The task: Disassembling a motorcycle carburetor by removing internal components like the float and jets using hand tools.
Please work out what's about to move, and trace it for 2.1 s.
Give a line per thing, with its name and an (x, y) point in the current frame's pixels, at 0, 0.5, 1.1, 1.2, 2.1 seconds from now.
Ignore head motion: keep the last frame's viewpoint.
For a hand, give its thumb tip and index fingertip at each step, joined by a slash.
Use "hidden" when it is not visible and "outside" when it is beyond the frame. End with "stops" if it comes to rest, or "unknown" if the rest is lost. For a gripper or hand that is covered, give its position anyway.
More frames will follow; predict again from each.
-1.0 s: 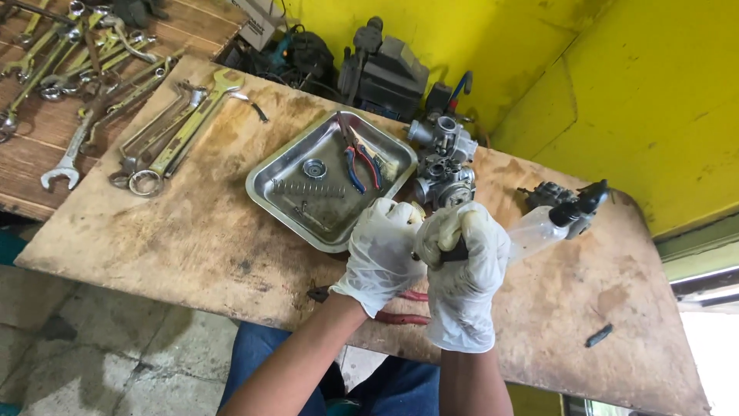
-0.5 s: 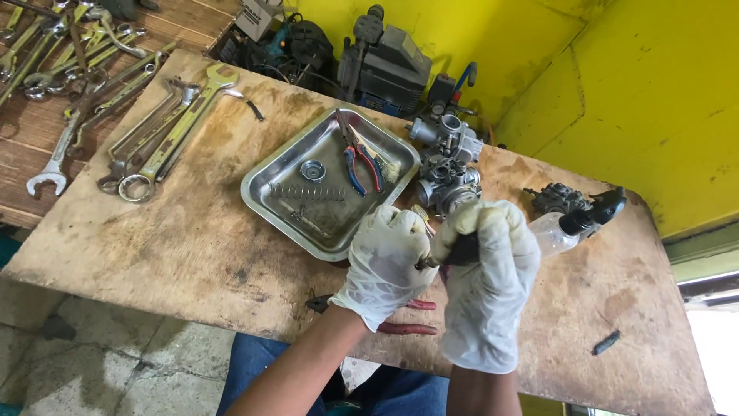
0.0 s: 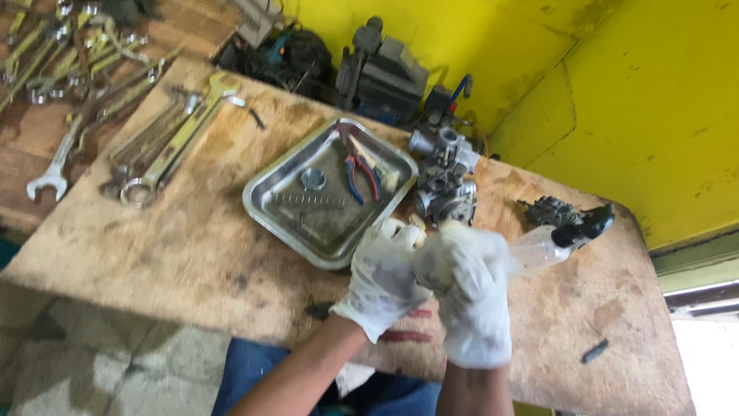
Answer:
small metal and brass carburetor part: (417, 235) (425, 256) (413, 275) (416, 277) (418, 261)
right hand: (493, 238)/(469, 286) (443, 246)/(455, 254) (426, 265)/(443, 234) (430, 262)/(442, 230) (485, 225)/(455, 255)

